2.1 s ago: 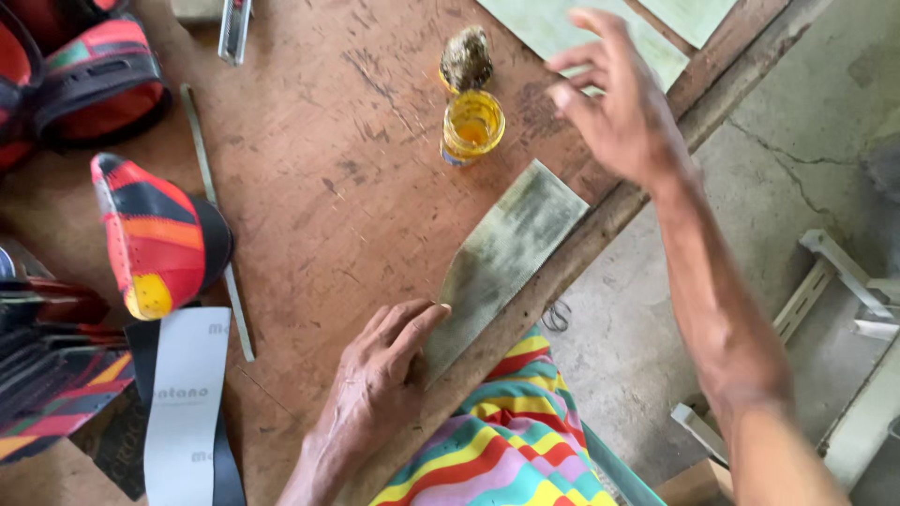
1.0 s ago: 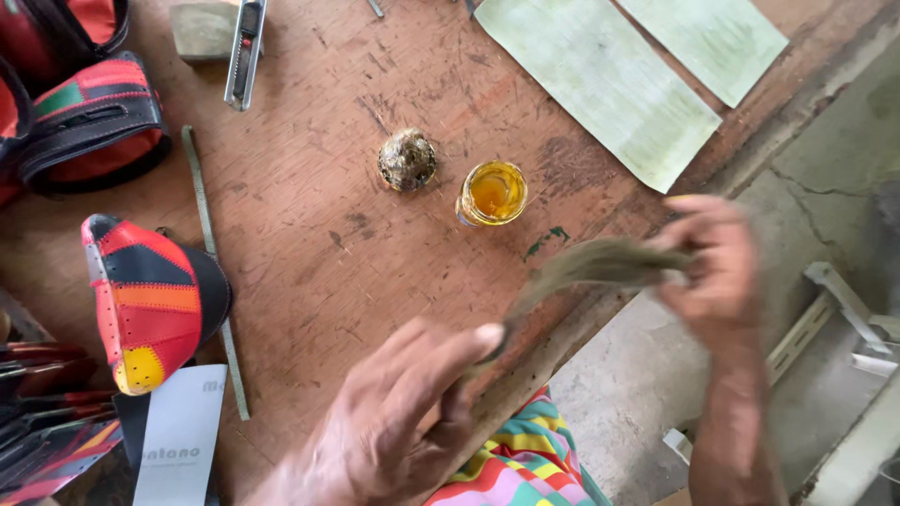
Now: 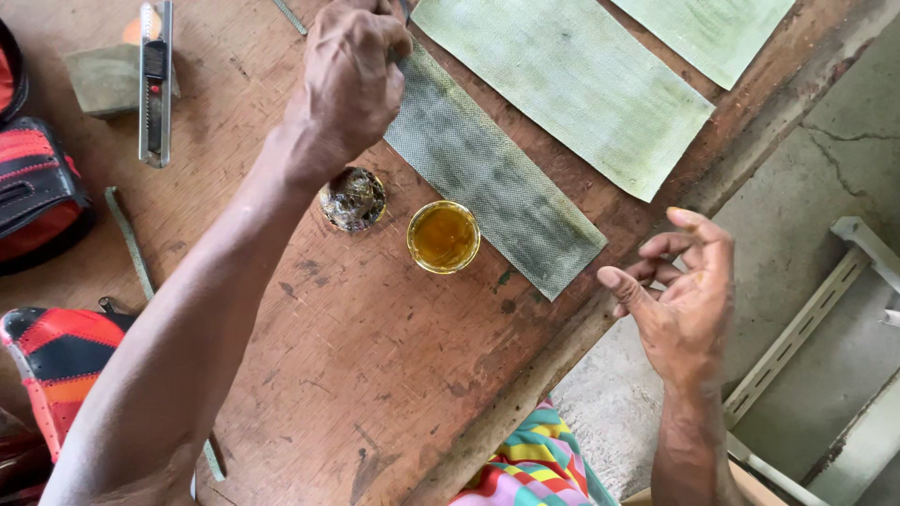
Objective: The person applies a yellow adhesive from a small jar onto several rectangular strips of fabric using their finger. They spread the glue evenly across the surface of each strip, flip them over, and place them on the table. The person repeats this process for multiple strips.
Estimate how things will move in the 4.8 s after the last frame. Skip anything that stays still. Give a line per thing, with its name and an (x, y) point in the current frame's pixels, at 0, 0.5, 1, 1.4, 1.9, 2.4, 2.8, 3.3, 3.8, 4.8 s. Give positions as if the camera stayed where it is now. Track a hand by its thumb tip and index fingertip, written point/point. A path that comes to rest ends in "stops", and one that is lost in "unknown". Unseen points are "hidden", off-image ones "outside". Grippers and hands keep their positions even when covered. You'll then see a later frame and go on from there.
dark green glue-coated fabric strip: (485, 176) (426, 164) stops
grey Montano strip with black back: outside outside outside outside outside (190, 468) (216, 474) outside outside (474, 392)
grey Montano strip with wavy edge: outside outside outside outside (187, 491) outside outside outside outside outside
left hand: (380, 56)/(399, 66) (373, 53)/(381, 26) (362, 315)/(408, 309) outside outside outside outside outside outside (421, 455)/(425, 429)
right hand: (609, 273)/(678, 216) (569, 210)/(625, 150) (568, 277)/(646, 219) (435, 369)/(480, 307) (259, 448)/(205, 403) (202, 487)/(141, 448) (234, 451)/(215, 377) outside/(255, 449) outside (536, 334)/(560, 272)

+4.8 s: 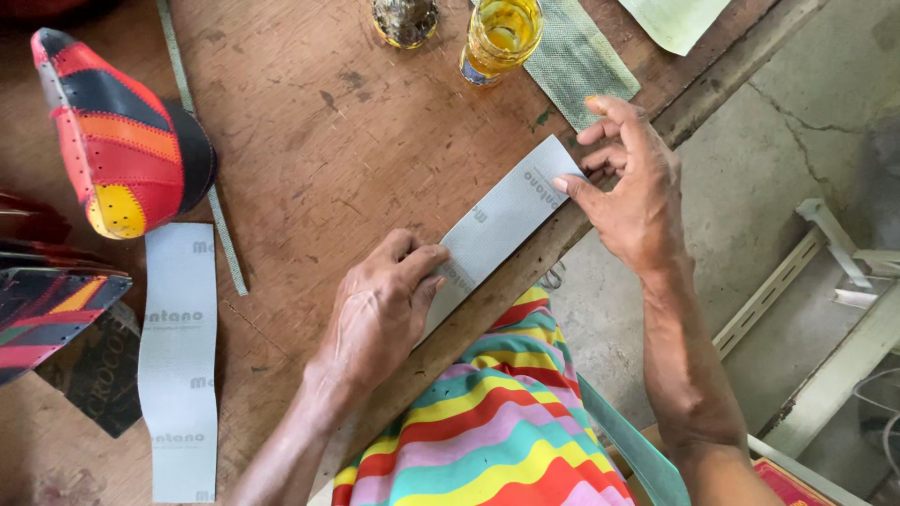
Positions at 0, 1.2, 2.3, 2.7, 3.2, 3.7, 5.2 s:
grey Montano strip with black back: (492, 236) (456, 233) (434, 226) (447, 232) (481, 236) (492, 238) (427, 275)
right hand: (556, 184)/(591, 104) (464, 148)/outside (523, 142)/(490, 72) (572, 141)/(574, 114) (592, 283)/(591, 176) (583, 278)/(586, 184) (469, 388)/(450, 300)

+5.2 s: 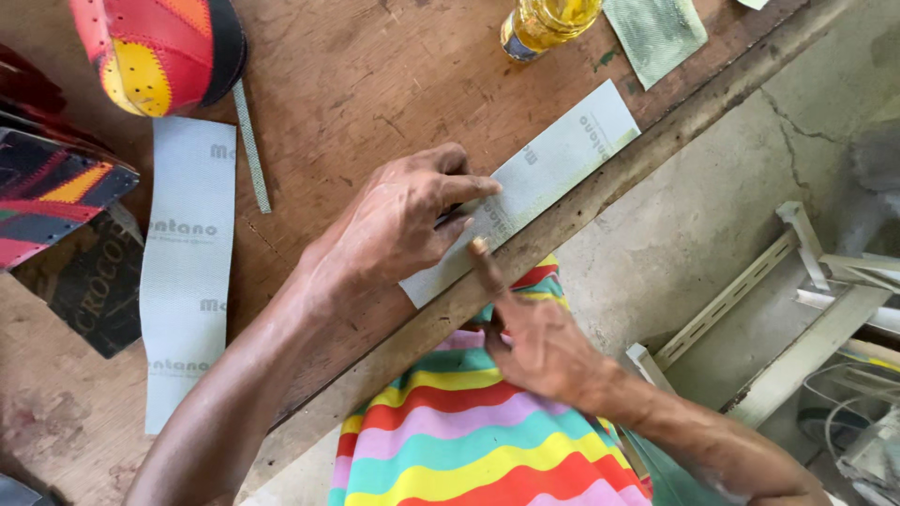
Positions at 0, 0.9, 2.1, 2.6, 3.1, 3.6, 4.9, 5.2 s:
grey Montano strip with black back: (517, 187) (521, 185) (543, 179) (533, 191) (696, 112) (463, 96) (456, 64) (458, 67)
left hand: (466, 227)/(496, 187) (465, 226)/(495, 188) (527, 174)/(545, 155) (536, 145)/(570, 137) (578, 245)/(668, 162) (465, 134)/(437, 31) (443, 114)/outside (445, 118)/outside
right hand: (491, 339)/(481, 247) (515, 312)/(504, 225) (642, 228)/(591, 169) (556, 285)/(521, 211) (714, 79)/outside (567, 60)/(553, 16) (563, 295)/(561, 182) (566, 288)/(547, 188)

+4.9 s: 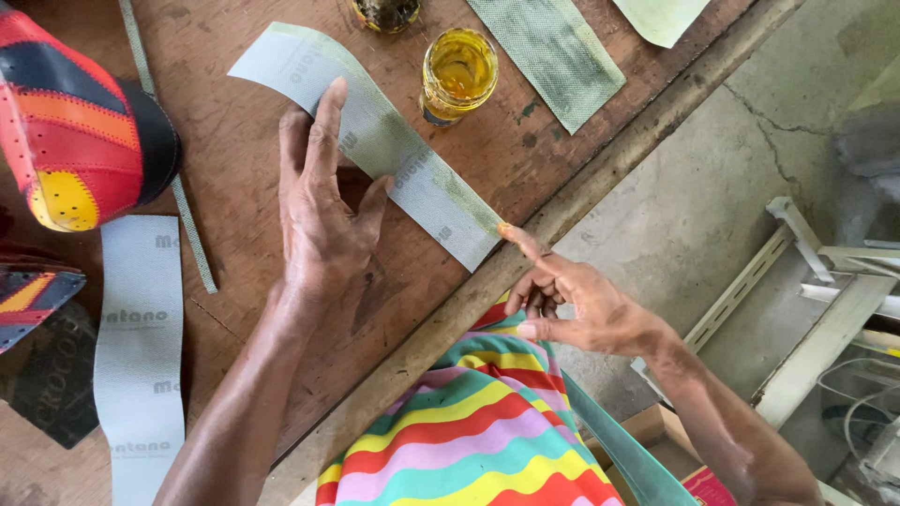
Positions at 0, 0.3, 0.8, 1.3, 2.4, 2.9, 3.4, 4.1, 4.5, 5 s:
grey Montano strip with black back: (380, 141) (381, 143) (381, 143) (379, 144) (444, 236) (450, 250) stops
left hand: (380, 182)/(332, 86) (381, 185)/(335, 89) (380, 186)/(340, 107) (324, 63)/(310, 34) (373, 314)/(323, 241) (381, 327)/(341, 268) (383, 325)/(357, 271) (382, 327)/(368, 272) stops
right hand: (516, 339)/(504, 229) (521, 330)/(491, 236) (531, 298)/(487, 233) (527, 321)/(471, 255) (545, 170)/(585, 72) (546, 179)/(577, 79) (560, 164)/(588, 68) (479, 131)/(483, 99) (503, 120)/(479, 53) (582, 137)/(602, 86)

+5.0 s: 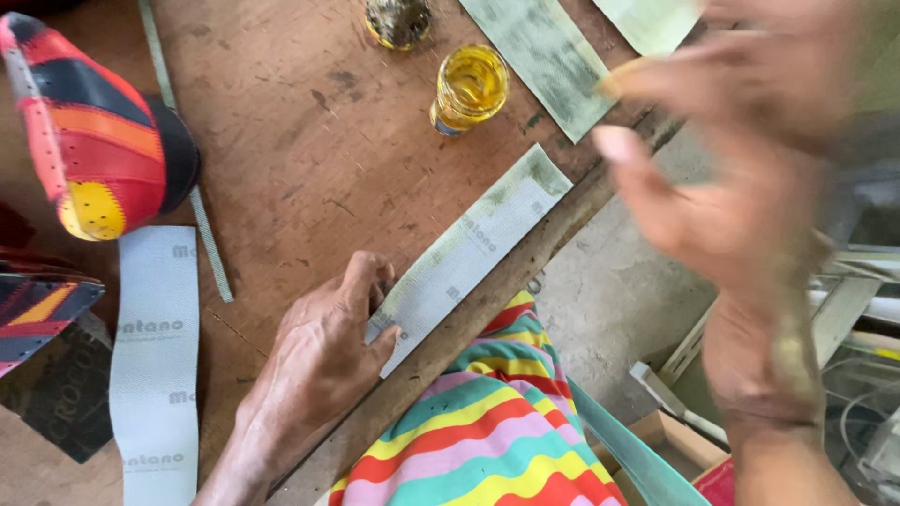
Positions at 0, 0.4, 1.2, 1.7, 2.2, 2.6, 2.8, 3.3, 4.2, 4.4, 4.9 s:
grey Montano strip with black back: (461, 253) (462, 258) (467, 257) (463, 258) (457, 266) (450, 271) (449, 272) (460, 264) (454, 288) (450, 292) (426, 182)
left hand: (396, 333)/(382, 279) (397, 336)/(396, 295) (394, 338)/(398, 306) (387, 342)/(395, 303) (370, 324)/(381, 308) (357, 309)/(363, 296) (364, 310)/(365, 294) (409, 298)/(395, 261) (505, 218)/(498, 171) (513, 222)/(517, 206) (428, 204)/(405, 144)
right hand: (597, 144)/(618, 96) (584, 287)/(571, 181) (500, 373)/(469, 284) (468, 403)/(432, 316) (440, 412)/(406, 346) (447, 399)/(409, 340) (443, 413)/(393, 354) (506, 352)/(459, 295) (582, 260)/(547, 198) (572, 288)/(544, 236) (541, 149)/(520, 74)

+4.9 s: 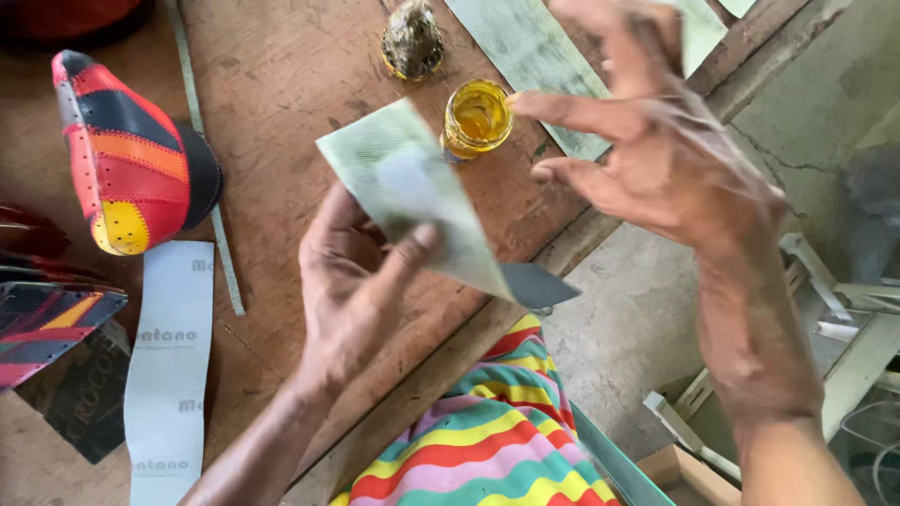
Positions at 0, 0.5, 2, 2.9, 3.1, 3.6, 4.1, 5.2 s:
grey Montano strip with black back: (429, 211) (481, 287) (410, 176) (413, 178) (409, 175) (386, 238) (484, 266) (475, 269)
left hand: (431, 231)/(410, 174) (470, 324)/(463, 241) (383, 133)/(349, 80) (383, 153)/(321, 87) (383, 139)/(329, 79) (363, 254)/(283, 178) (387, 346)/(383, 316) (387, 362)/(403, 326)
right hand: (544, 180)/(523, 110) (514, 160)/(492, 129) (534, 354)/(512, 270) (546, 331)/(501, 262) (538, 347)/(499, 276) (491, 292)/(529, 163) (568, 220)/(598, 140) (509, 184)/(486, 117)

